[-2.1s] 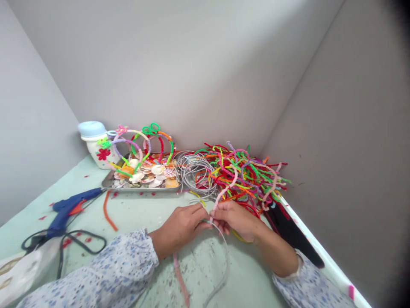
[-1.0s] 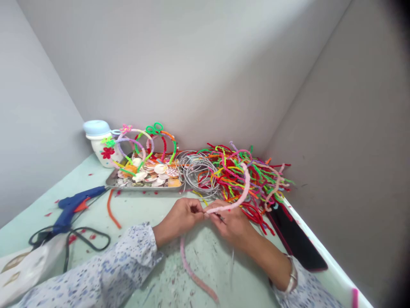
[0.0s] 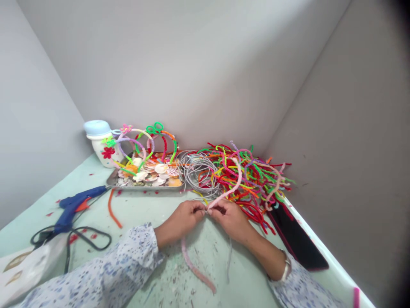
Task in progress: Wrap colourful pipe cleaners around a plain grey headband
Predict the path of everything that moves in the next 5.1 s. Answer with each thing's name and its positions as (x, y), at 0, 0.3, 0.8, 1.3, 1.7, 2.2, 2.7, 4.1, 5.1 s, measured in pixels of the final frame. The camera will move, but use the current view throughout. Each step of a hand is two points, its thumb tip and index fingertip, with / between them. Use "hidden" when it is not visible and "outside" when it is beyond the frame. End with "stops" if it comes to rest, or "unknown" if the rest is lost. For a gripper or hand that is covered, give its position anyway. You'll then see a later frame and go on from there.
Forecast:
light pink pipe cleaner: (235, 188) (237, 188) (236, 188) (235, 189) (238, 196) (238, 232) (235, 252) (222, 266) (230, 257)
right hand: (210, 210)/(206, 210) (209, 210)/(205, 209) (208, 211)/(204, 210) (209, 212)/(204, 214) (210, 213)/(203, 215) (209, 215)/(199, 215) (210, 213)/(205, 215) (210, 218)/(208, 216) (215, 205)/(212, 206)

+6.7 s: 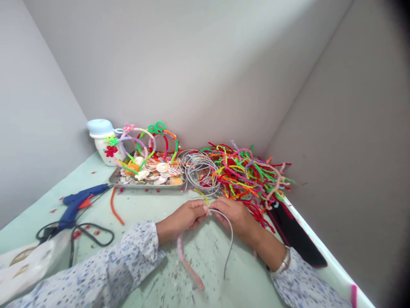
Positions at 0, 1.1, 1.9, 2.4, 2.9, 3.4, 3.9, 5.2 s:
partly wrapped grey headband: (209, 210) (209, 209) (209, 209) (210, 209) (205, 198) (207, 204) (206, 204) (206, 207)
light pink pipe cleaner: (254, 252) hidden hidden hidden (225, 192) (218, 198) (231, 197) (237, 230)
left hand: (210, 208)/(207, 216) (209, 208)/(207, 214) (211, 206)/(207, 214) (212, 205)/(208, 215) (204, 196)/(203, 204) (208, 201)/(204, 211) (206, 201)/(202, 212) (210, 202)/(204, 213)
right hand: (214, 212)/(209, 211) (214, 212)/(209, 210) (215, 212)/(210, 211) (215, 211)/(210, 211) (220, 194)/(216, 204) (213, 204)/(207, 205) (211, 204)/(209, 210) (214, 212)/(206, 211)

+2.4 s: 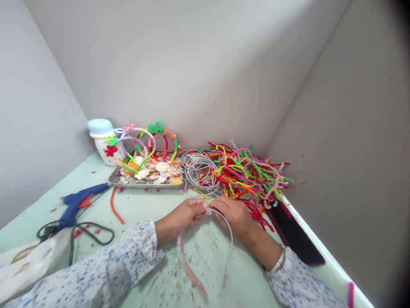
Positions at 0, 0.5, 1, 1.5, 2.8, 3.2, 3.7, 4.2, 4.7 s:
partly wrapped grey headband: (209, 208) (204, 197) (206, 203) (206, 204) (205, 207) (205, 206) (205, 207) (204, 207) (206, 209)
light pink pipe cleaner: hidden (224, 191) (217, 198) (230, 197) (236, 229) (236, 226) (234, 239) (222, 257) (226, 258)
left hand: (211, 204)/(207, 214) (203, 195)/(202, 204) (207, 200)/(203, 210) (205, 201)/(201, 212) (209, 201)/(203, 212) (209, 201)/(203, 211) (209, 201)/(202, 211) (208, 201)/(200, 211) (209, 205)/(202, 215)
right hand: (214, 211)/(210, 210) (219, 194)/(215, 204) (212, 203)/(206, 204) (210, 204)/(208, 209) (213, 211)/(205, 210) (214, 210)/(208, 210) (212, 213)/(207, 213) (213, 212)/(204, 214) (210, 207)/(211, 213)

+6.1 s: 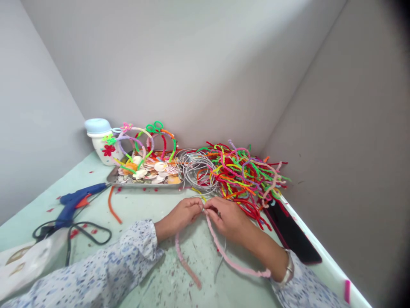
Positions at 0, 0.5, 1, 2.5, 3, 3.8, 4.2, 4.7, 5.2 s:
light pink pipe cleaner: (226, 258) (223, 248) (222, 247) (225, 233) (221, 227) (241, 246) (242, 248) (240, 246) (240, 252)
left hand: (202, 209)/(201, 213) (205, 208)/(201, 212) (204, 211)/(205, 212) (204, 200)/(203, 205) stops

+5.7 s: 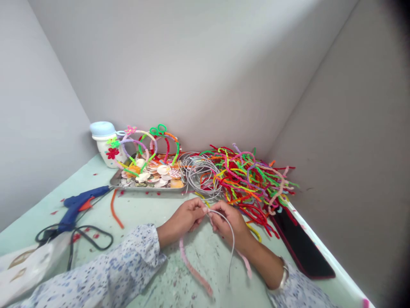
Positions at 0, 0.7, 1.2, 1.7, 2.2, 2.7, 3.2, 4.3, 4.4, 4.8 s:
partly wrapped grey headband: (209, 210) (209, 212) (210, 214) (209, 215) (209, 216) (207, 220) (206, 220) (207, 223) stops
light pink pipe cleaner: (242, 256) (246, 257) (248, 259) (248, 263) (248, 264) (248, 265) (249, 268) (249, 269) (248, 268) (244, 247)
left hand: (210, 209)/(205, 213) (211, 211)/(209, 217) (212, 212)/(208, 220) (212, 213)/(205, 220) (212, 215)/(208, 220) (210, 219)/(207, 223) (210, 220)/(209, 225) (209, 222)/(207, 226) stops
right hand: (212, 213)/(211, 215) (214, 215)/(212, 216) (214, 217)/(212, 218) (216, 218)/(210, 218) (216, 219)/(210, 217) (216, 220)/(210, 220) (215, 221)/(210, 222) (214, 222)/(208, 225) stops

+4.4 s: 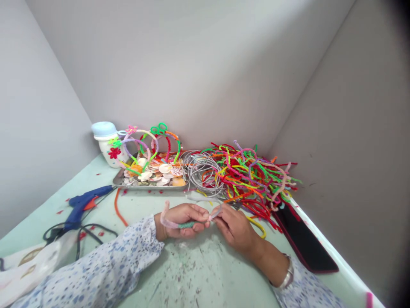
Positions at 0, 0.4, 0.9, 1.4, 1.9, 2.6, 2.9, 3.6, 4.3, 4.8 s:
partly wrapped grey headband: (209, 219) (209, 220) (208, 226) (210, 213) (210, 208) (214, 209) stops
light pink pipe cleaner: (251, 263) (247, 242) (242, 220) (238, 202) (229, 197) (218, 180) (218, 180) (216, 177) stops
left hand: (211, 219)/(209, 224) (210, 220)/(209, 226) (208, 225)/(207, 229) (210, 214)/(210, 219) (209, 207)/(209, 210) (215, 209)/(214, 211) (215, 210)/(214, 211) (217, 209)/(214, 212) stops
right hand: (217, 219)/(211, 221) (216, 220)/(211, 221) (215, 224)/(212, 225) (218, 214)/(214, 212) (218, 213)/(213, 210) (220, 210)/(216, 212) (220, 210)/(217, 212) (221, 208)/(216, 212) (220, 208)/(212, 207) (219, 209)/(210, 205)

